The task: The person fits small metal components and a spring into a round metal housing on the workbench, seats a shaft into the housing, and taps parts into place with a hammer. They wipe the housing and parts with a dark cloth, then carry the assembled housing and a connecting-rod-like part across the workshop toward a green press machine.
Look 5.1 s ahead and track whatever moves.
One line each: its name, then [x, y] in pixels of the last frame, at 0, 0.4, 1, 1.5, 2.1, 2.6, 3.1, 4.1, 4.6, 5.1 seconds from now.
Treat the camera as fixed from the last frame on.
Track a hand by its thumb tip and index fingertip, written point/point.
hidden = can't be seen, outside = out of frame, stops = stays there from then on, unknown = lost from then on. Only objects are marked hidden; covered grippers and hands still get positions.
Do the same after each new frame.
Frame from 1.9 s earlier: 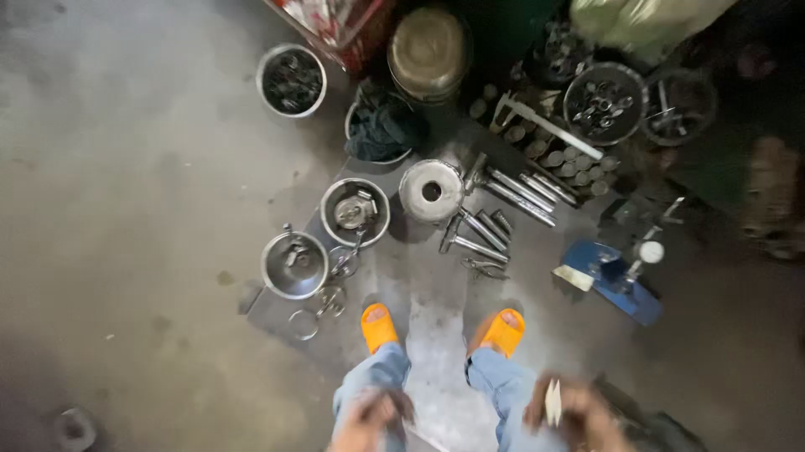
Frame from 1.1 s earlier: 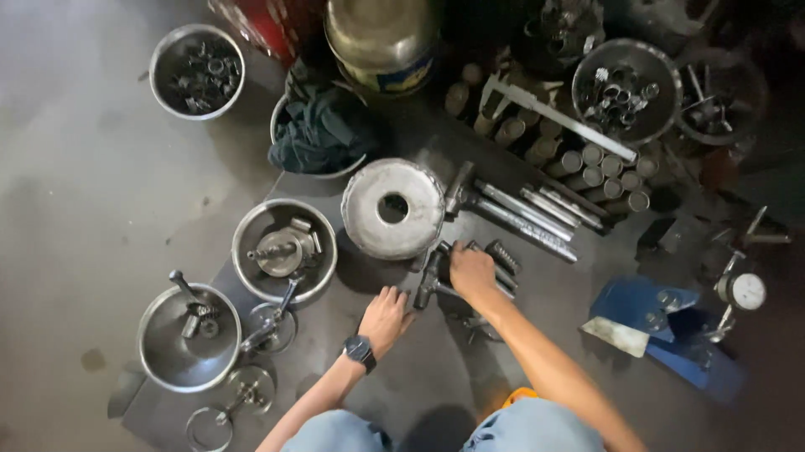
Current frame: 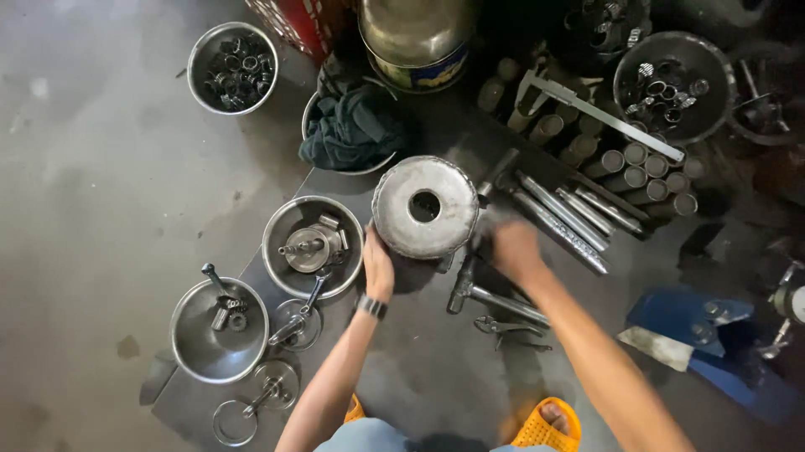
crankshaft half (steel disc with shaft): [309, 249] [309, 249] [309, 249] [286, 257] [502, 298] [449, 279] [435, 266] [445, 275] [441, 265] [438, 263]
left hand: [371, 227]/[380, 215] [382, 235]/[401, 246] [322, 290]/[313, 277] [287, 257]/[282, 244] [433, 326]/[435, 272] [396, 267]/[389, 250] [399, 272]/[401, 253] [454, 308]/[440, 239] [453, 299]/[433, 231] [453, 300]/[433, 231]
right hand: [492, 242]/[497, 229] [490, 305]/[489, 287] [441, 356]/[438, 333] [426, 339]/[425, 320] [560, 296]/[518, 224] [445, 295]/[451, 223] [441, 298]/[431, 236] [648, 272]/[654, 267] [658, 249]/[666, 246] [621, 287]/[634, 299]

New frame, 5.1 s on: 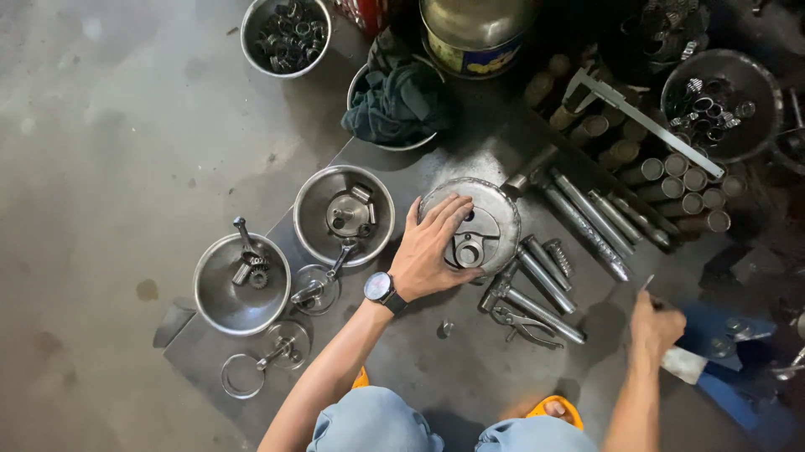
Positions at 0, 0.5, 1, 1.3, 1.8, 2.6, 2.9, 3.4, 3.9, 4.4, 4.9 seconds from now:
ribbed spring-like steel rod: [558, 257] [556, 254] [554, 250] [576, 253] [552, 308] [526, 303] [518, 254] [486, 235] [521, 247] stops
thin small metal punch: [646, 284] [490, 222] [445, 227] [454, 222] [460, 224] [461, 223] [464, 235] [461, 232] [469, 221] [470, 223] [470, 230]
left hand: [478, 274]/[470, 202] [506, 252]/[512, 231] [446, 233]/[443, 216] [458, 239]/[454, 225] [462, 241]/[460, 227] [463, 241]/[460, 225] [463, 245]/[464, 229] [458, 253]/[462, 234] [469, 240]/[466, 226] stops
right hand: [633, 290]/[643, 305] [520, 240]/[522, 227] [554, 267]/[566, 249] [570, 260]/[582, 257] [574, 284]/[550, 289] [542, 288]/[521, 286] [533, 246]/[518, 239] [493, 228]/[493, 215] [533, 241]/[527, 226] [530, 242]/[526, 229] [524, 244]/[522, 226]

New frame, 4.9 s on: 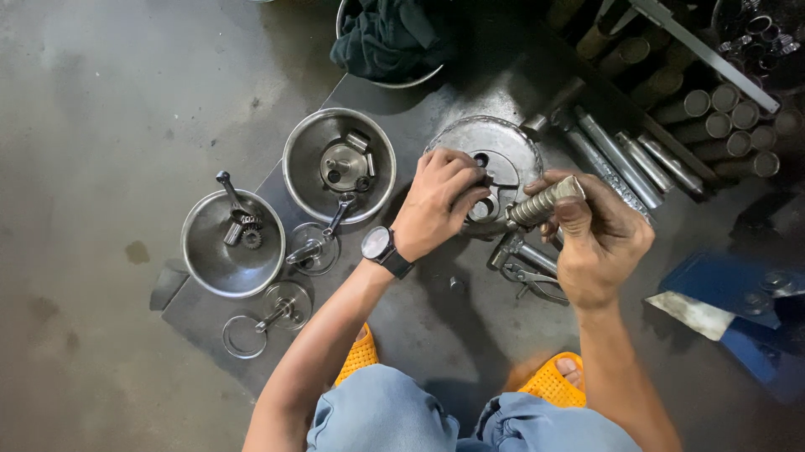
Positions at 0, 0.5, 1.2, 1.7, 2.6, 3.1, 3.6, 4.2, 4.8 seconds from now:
ribbed spring-like steel rod: [545, 202] [517, 172] [473, 303] stops
short steel cylindrical pin: [454, 284] [454, 284] [454, 284] [454, 284] [450, 281] [483, 273] [486, 291] [487, 287] [503, 274]
thin small metal punch: [484, 180] [488, 186] [519, 255] hidden hidden hidden hidden hidden hidden
left hand: [483, 194]/[482, 177] [474, 208]/[486, 182] [518, 273]/[514, 256] [522, 244]/[534, 207] [443, 244]/[444, 225] [480, 284]/[475, 267] [494, 222]/[490, 122] [493, 220]/[481, 115] [485, 218]/[474, 128]
right hand: [557, 195]/[551, 173] [508, 177]/[518, 156] [527, 267]/[519, 248] [733, 224]/[739, 216] [450, 305]/[447, 285] [488, 292]/[491, 266] [479, 311]/[484, 278] [479, 308]/[485, 277] [493, 295]/[500, 263]

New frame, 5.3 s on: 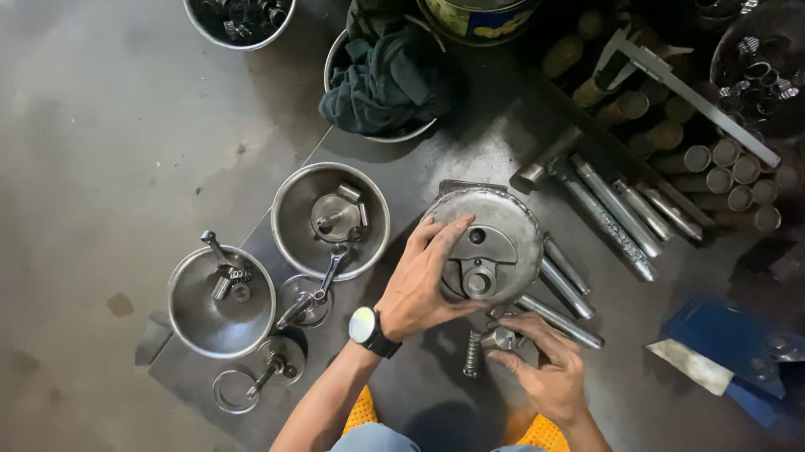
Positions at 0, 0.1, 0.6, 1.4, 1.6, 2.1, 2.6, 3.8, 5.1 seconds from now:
crankshaft half (steel disc with shaft): [479, 261] [478, 262] [476, 260] [481, 253] [482, 252] [478, 256] [477, 270] [460, 274] [460, 274]
short steel cylindrical pin: [502, 338] [499, 331] [498, 334] [491, 348] [493, 352] [501, 344] [480, 282] [455, 283] [461, 306]
left hand: [484, 308]/[466, 219] [483, 308]/[467, 219] [482, 307]/[467, 220] [485, 297]/[464, 201] [485, 296]/[464, 200] [479, 299]/[463, 212] [473, 336]/[464, 257] [457, 326]/[454, 307] [456, 340]/[463, 323]
right hand: [492, 354]/[504, 320] [489, 354]/[500, 319] [489, 355]/[499, 320] [492, 358]/[504, 325] [493, 359]/[503, 326] [496, 355]/[508, 322] [490, 340]/[500, 312] [489, 352]/[495, 331] [495, 365]/[504, 355]

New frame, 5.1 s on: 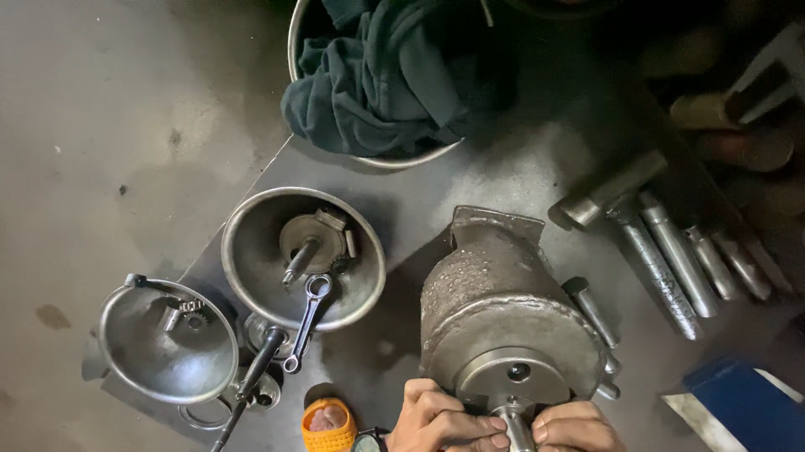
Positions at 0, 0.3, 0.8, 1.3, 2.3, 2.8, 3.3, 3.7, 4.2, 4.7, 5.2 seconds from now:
short steel cylindrical pin: [517, 431] [517, 429] [514, 430] [513, 432] [514, 428] [516, 430] [514, 421] [511, 342] [509, 311] [510, 321] [519, 318]
large steel-handled hammer: [643, 249] [643, 249] [643, 249] [643, 249] [643, 249] [643, 249] [643, 249] [643, 249] [630, 184] [605, 210] outside
left hand: [497, 440]/[512, 436] [495, 440]/[511, 433] [500, 440]/[499, 425] [497, 436]/[491, 426] [500, 443]/[499, 433] [502, 443]/[506, 438] [508, 446]/[519, 422] [513, 408]/[533, 404] [518, 381]/[532, 374] [518, 383]/[531, 373] [519, 394]/[522, 381]
right hand: [531, 441]/[547, 444] [528, 441]/[543, 445] [540, 441]/[551, 443] [543, 447]/[548, 451] outside [545, 444]/[552, 436] outside/[554, 442] [694, 358]/[712, 352] [662, 283]/[702, 264] [612, 261]/[593, 257] outside

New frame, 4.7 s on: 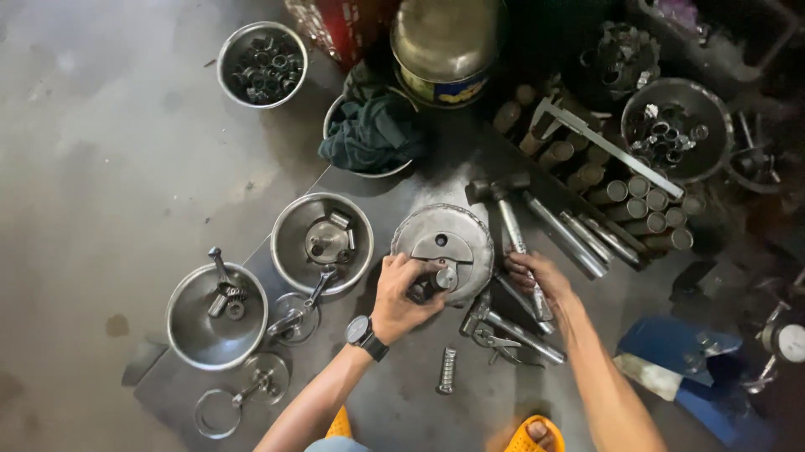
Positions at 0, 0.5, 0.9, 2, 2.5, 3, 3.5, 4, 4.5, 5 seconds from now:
crankshaft half (steel disc with shaft): [441, 256] [441, 256] [441, 256] [441, 256] [441, 256] [441, 256] [441, 256] [466, 277] [462, 276] [451, 271]
short steel cylindrical pin: [444, 279] [450, 275] [452, 277] hidden [460, 278] [460, 278] [460, 278] [471, 271] [472, 275] [485, 257]
large steel-handled hammer: [513, 230] [565, 317] [509, 322] [479, 325] [589, 362] [688, 395] [551, 329] [549, 279] [537, 270] [515, 278]
left hand: [442, 291]/[441, 267] [444, 299]/[437, 274] [441, 305]/[433, 278] [441, 306]/[441, 280] [450, 310]/[447, 287] [449, 303]/[447, 281] [459, 299]/[459, 275] [476, 306]/[460, 254] [465, 317]/[463, 251] [464, 286]/[446, 236]
right hand: [522, 256]/[512, 259] [558, 343]/[545, 337] [504, 357]/[503, 330] [475, 361]/[484, 313] [591, 441]/[570, 411] [605, 366]/[604, 361] [548, 359]/[561, 340] [550, 290]/[563, 276] [535, 275]/[541, 266] [532, 241]/[533, 223]

